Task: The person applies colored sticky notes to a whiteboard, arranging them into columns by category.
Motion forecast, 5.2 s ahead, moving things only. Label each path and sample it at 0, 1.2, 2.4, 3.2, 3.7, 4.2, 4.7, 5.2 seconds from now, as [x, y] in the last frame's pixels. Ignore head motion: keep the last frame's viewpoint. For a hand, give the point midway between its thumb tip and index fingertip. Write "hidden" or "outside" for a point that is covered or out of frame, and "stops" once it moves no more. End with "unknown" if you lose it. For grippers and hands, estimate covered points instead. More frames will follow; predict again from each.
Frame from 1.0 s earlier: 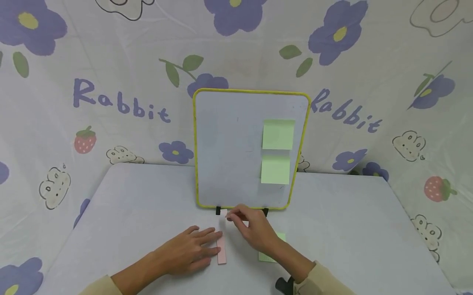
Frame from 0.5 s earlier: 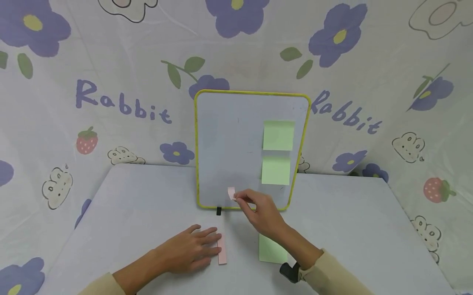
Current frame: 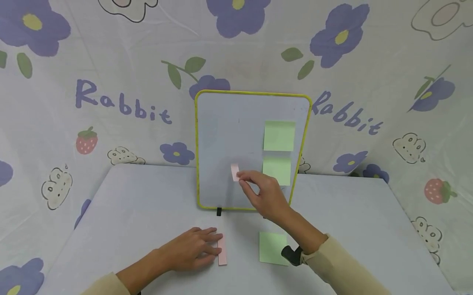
narrow pink sticky note: [235, 172] [242, 133] stops
left hand: [224, 244] [225, 239] [239, 137] [239, 138] [240, 140] [241, 144] [240, 146] [227, 184]
right hand: [243, 177] [246, 141] [245, 144] [250, 139] [251, 140] [250, 145] [249, 146] [246, 191]

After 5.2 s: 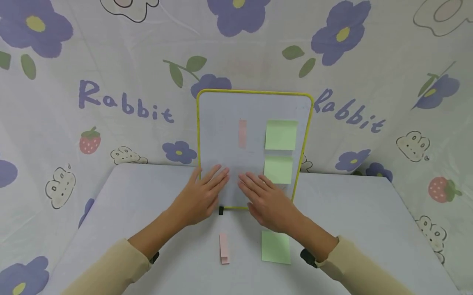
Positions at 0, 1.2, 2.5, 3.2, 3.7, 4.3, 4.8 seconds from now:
narrow pink sticky note: [224, 247] [224, 247] [222, 246] [218, 236] [225, 213] [240, 176] [241, 167]
left hand: [229, 182] [221, 238] stops
right hand: [248, 190] [234, 238] [226, 237] [226, 229] [230, 216] [243, 183] [243, 174]

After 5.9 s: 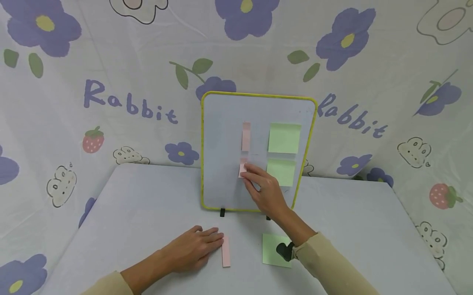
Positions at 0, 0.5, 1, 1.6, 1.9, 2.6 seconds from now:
left hand: [224, 237] [232, 180] [243, 170] [242, 170] [243, 171] [243, 175]

